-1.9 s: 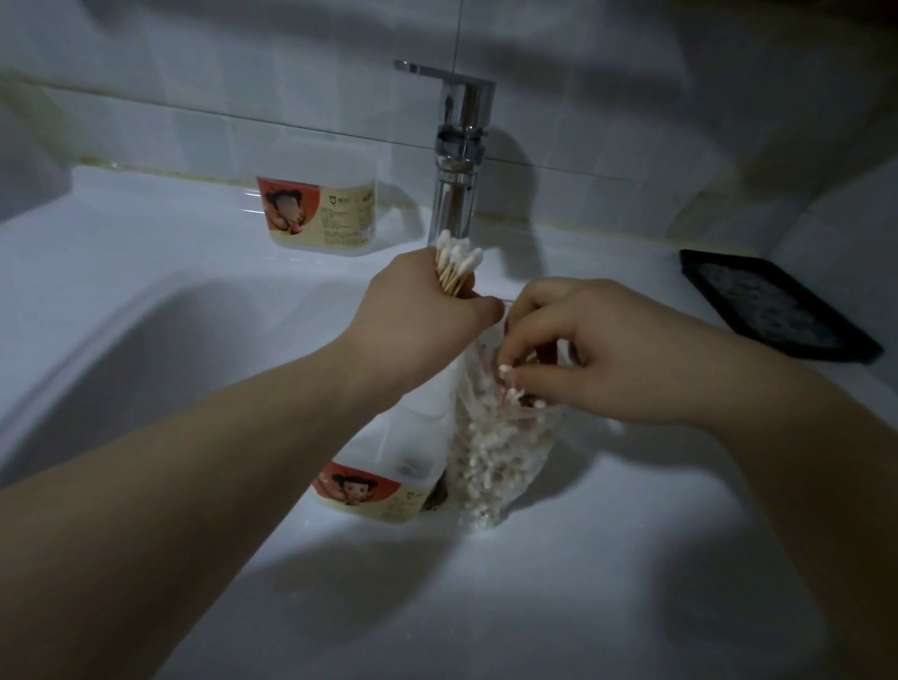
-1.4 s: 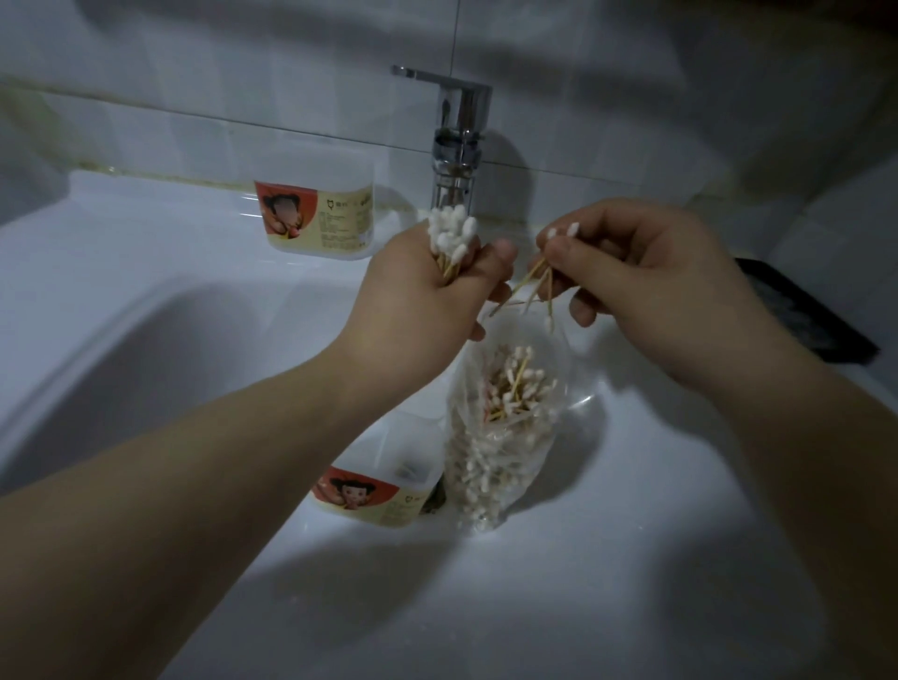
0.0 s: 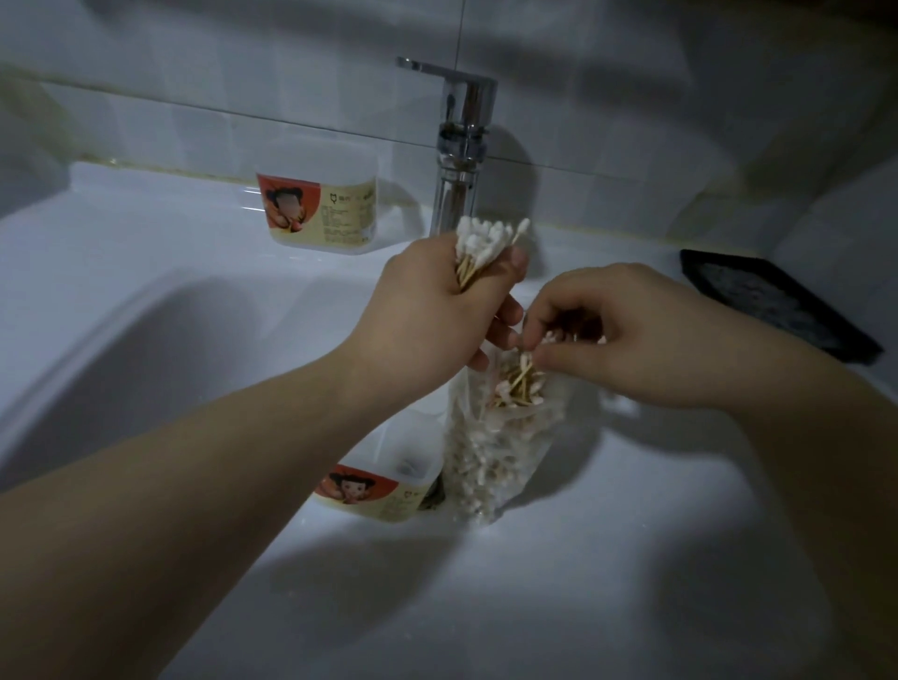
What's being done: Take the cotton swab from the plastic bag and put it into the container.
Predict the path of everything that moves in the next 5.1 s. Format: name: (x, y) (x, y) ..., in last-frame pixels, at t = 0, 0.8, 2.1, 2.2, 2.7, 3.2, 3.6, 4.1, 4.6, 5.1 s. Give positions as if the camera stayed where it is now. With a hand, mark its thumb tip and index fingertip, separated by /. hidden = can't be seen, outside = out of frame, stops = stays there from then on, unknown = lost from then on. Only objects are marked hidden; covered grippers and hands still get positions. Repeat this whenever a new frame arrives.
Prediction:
large bundle of cotton swabs: (480, 255) (500, 280) (486, 257) (485, 257) (489, 257) (489, 262) (460, 234) (474, 235) (479, 248) (488, 249)
left hand: (512, 254)/(513, 277) (562, 307)/(518, 320) (542, 287)/(520, 296) (535, 283)/(523, 287) (529, 289)/(523, 284) (505, 297)/(519, 286) (505, 223)/(490, 277) (507, 236)/(500, 255) (517, 245)/(503, 291) (527, 248)/(523, 282)
right hand: (526, 351)/(527, 351) (572, 242)/(575, 232) (556, 247)/(552, 224) (556, 246)/(552, 216) (572, 232)/(579, 206) (623, 198)/(623, 179) (604, 209)/(603, 189) (554, 268)/(537, 239) (525, 372)/(512, 377) (528, 327)/(522, 336)

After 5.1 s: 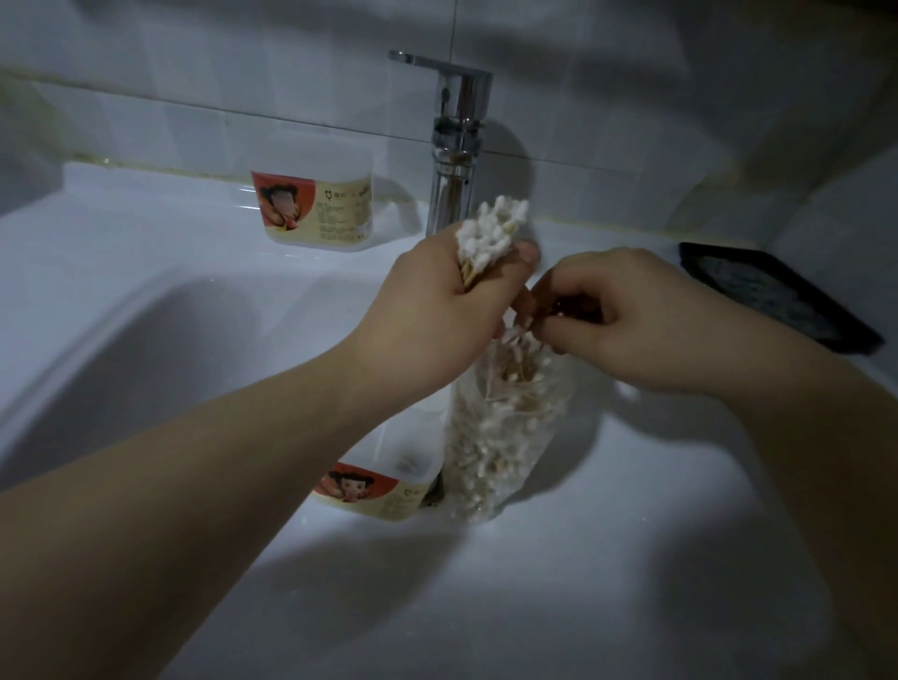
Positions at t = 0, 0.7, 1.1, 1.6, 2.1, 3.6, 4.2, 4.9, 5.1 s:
large bundle of cotton swabs: (485, 244) (498, 267) (495, 268) (465, 239) (432, 204) (479, 249) (466, 273) (454, 266) (455, 263)
left hand: (524, 242)/(521, 276) (536, 292)/(531, 284) (530, 273)/(523, 303) (492, 248)/(499, 265) (467, 198)/(490, 231) (520, 264)/(533, 286) (529, 310)/(470, 329) (470, 297)/(460, 314) (472, 296)/(463, 314)
right hand: (527, 322)/(521, 331) (551, 275)/(539, 264) (559, 249)/(550, 225) (603, 220)/(568, 182) (556, 231)/(554, 202) (548, 287)/(481, 179) (536, 306)/(503, 301) (493, 402)/(479, 387) (497, 362)/(490, 362)

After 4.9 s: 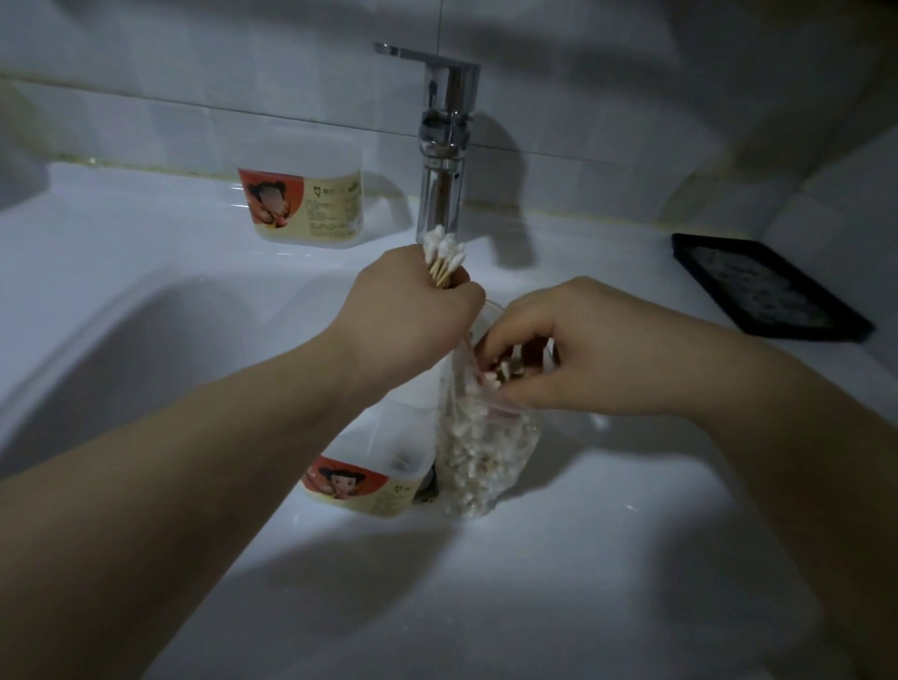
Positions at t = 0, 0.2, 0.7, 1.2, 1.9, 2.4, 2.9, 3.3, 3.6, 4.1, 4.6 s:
large bundle of cotton swabs: (443, 261) (444, 257) (441, 251) (469, 253) (462, 253) (469, 263) (472, 265) (463, 240) (455, 230) (447, 223) (428, 215)
small bunch of cotton swabs: hidden (503, 354) (529, 288) (541, 276) (549, 258) (550, 257) (554, 253) (556, 259) (550, 272) (538, 302) (529, 305)
left hand: (460, 291)/(451, 309) (462, 290)/(454, 309) (465, 273)/(450, 291) (509, 274)/(484, 284) (543, 273)/(480, 294) (526, 312)/(507, 284) (508, 283)/(509, 302) (491, 255)/(515, 261) (498, 231)/(511, 253) (493, 224)/(508, 241) (466, 212)/(504, 231)
right hand: (484, 396)/(470, 381) (488, 356)/(480, 356) (513, 277)/(515, 282) (538, 249)/(535, 251) (545, 259)/(542, 234) (558, 249)/(560, 229) (570, 243)/(573, 223) (569, 249)/(570, 231) (561, 269)/(553, 245) (543, 303)/(524, 285) (537, 307)/(519, 287)

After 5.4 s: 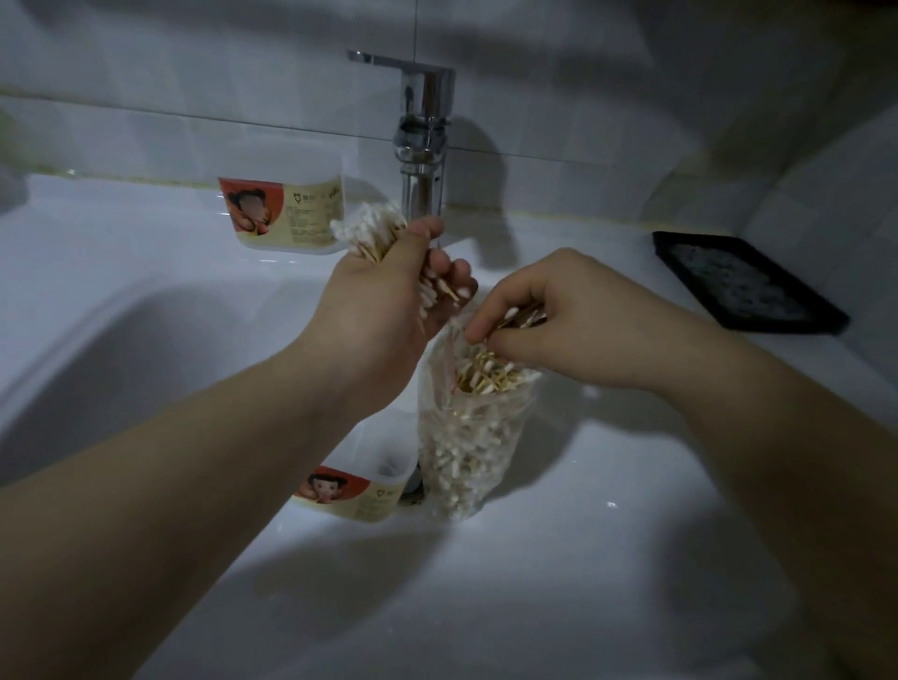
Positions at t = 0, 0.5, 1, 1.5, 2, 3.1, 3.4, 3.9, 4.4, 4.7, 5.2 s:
large bundle of cotton swabs: (382, 241) (413, 231) (379, 214) (433, 252) (426, 254) (425, 255) (407, 248) (407, 249) (387, 242) (362, 236) (413, 245)
small bunch of cotton swabs: (509, 328) (508, 292) (504, 293) (508, 267) (507, 267) (539, 221) (521, 253) (502, 277) (521, 256) (522, 243) (501, 240)
left hand: (426, 226)/(443, 220) (479, 232)/(454, 260) (423, 199)/(427, 228) (496, 302)/(467, 289) (492, 295)/(470, 273) (470, 288)/(487, 274) (460, 282)/(454, 255) (474, 279)/(454, 262) (463, 268)/(433, 251) (437, 245)/(410, 232) (485, 276)/(465, 261)
right hand: (488, 338)/(463, 339) (513, 284)/(498, 267) (516, 285)/(502, 266) (518, 261)/(517, 241) (513, 260)/(517, 240) (551, 208)/(556, 192) (533, 245)/(535, 223) (504, 284)/(498, 267) (521, 241)/(520, 239) (529, 239)/(528, 223) (508, 243)/(506, 225)

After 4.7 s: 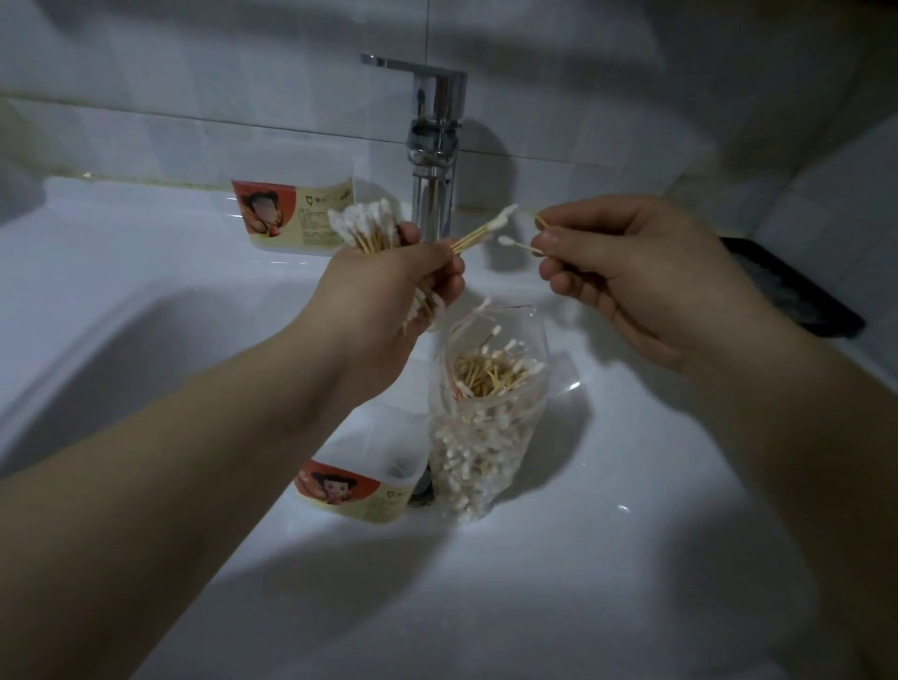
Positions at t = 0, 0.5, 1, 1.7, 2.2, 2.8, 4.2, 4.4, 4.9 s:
large bundle of cotton swabs: (375, 238) (426, 247) (442, 251) (431, 247) (433, 246) (395, 234) (441, 251) (447, 253) (452, 265)
small bunch of cotton swabs: (535, 245) (514, 242) (521, 245) (518, 238) hidden hidden hidden hidden hidden
small bunch of cotton swabs: hidden hidden hidden hidden hidden hidden (513, 314) (511, 308) (531, 278)
left hand: (449, 247)/(422, 235) (497, 278)/(478, 263) (494, 253)/(489, 278) (478, 251)/(474, 271) (492, 245)/(500, 264) (445, 206)/(447, 243) (480, 242)/(477, 288) (503, 251)/(478, 288) (478, 293)/(464, 303)
right hand: (541, 241)/(540, 225) (521, 245)/(518, 227) (520, 246)/(518, 224) (527, 242)/(526, 219) (491, 279)/(485, 220) (460, 409)/(454, 393) (510, 289)/(506, 271) (516, 274)/(517, 247) (541, 246)/(541, 217)

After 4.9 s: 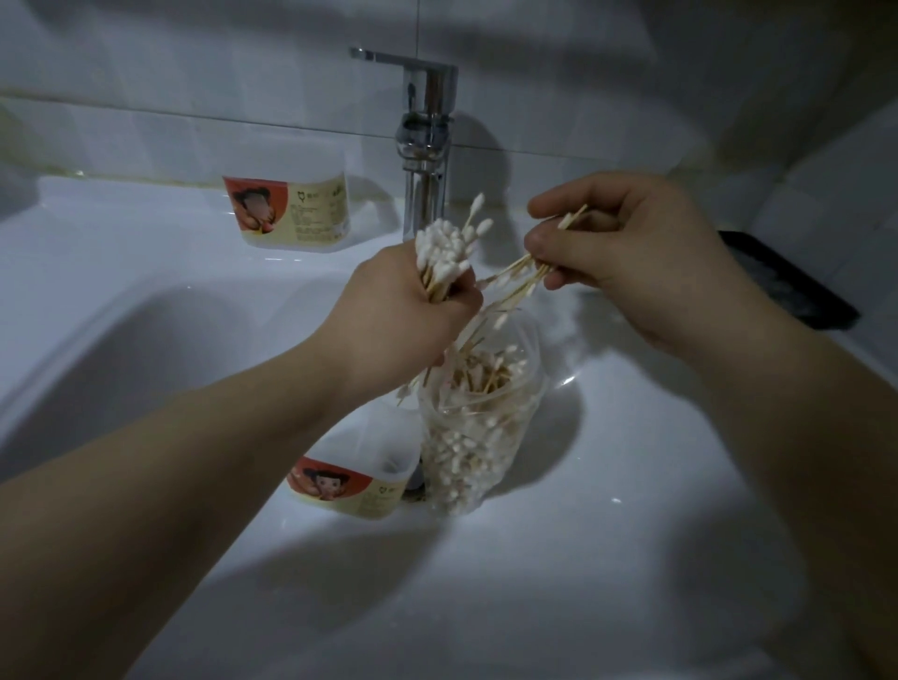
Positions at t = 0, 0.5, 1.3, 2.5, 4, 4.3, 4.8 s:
large bundle of cotton swabs: (443, 259) (383, 218) (360, 231) (379, 222) (381, 219) (405, 225) (449, 257)
small bunch of cotton swabs: (522, 272) (499, 336) (479, 357) (478, 351) (492, 296) (496, 285) (505, 264)
left hand: (470, 287)/(456, 298) (447, 222)/(422, 240) (427, 210)/(407, 240) (423, 217)/(403, 246) (426, 201)/(426, 233) (463, 211)/(443, 257) (505, 304)/(481, 304)
right hand: (532, 240)/(532, 210) (495, 314)/(486, 295) (441, 326)/(467, 362) (447, 298)/(459, 328) (503, 261)/(496, 234) (510, 261)/(498, 224) (517, 243)/(516, 211)

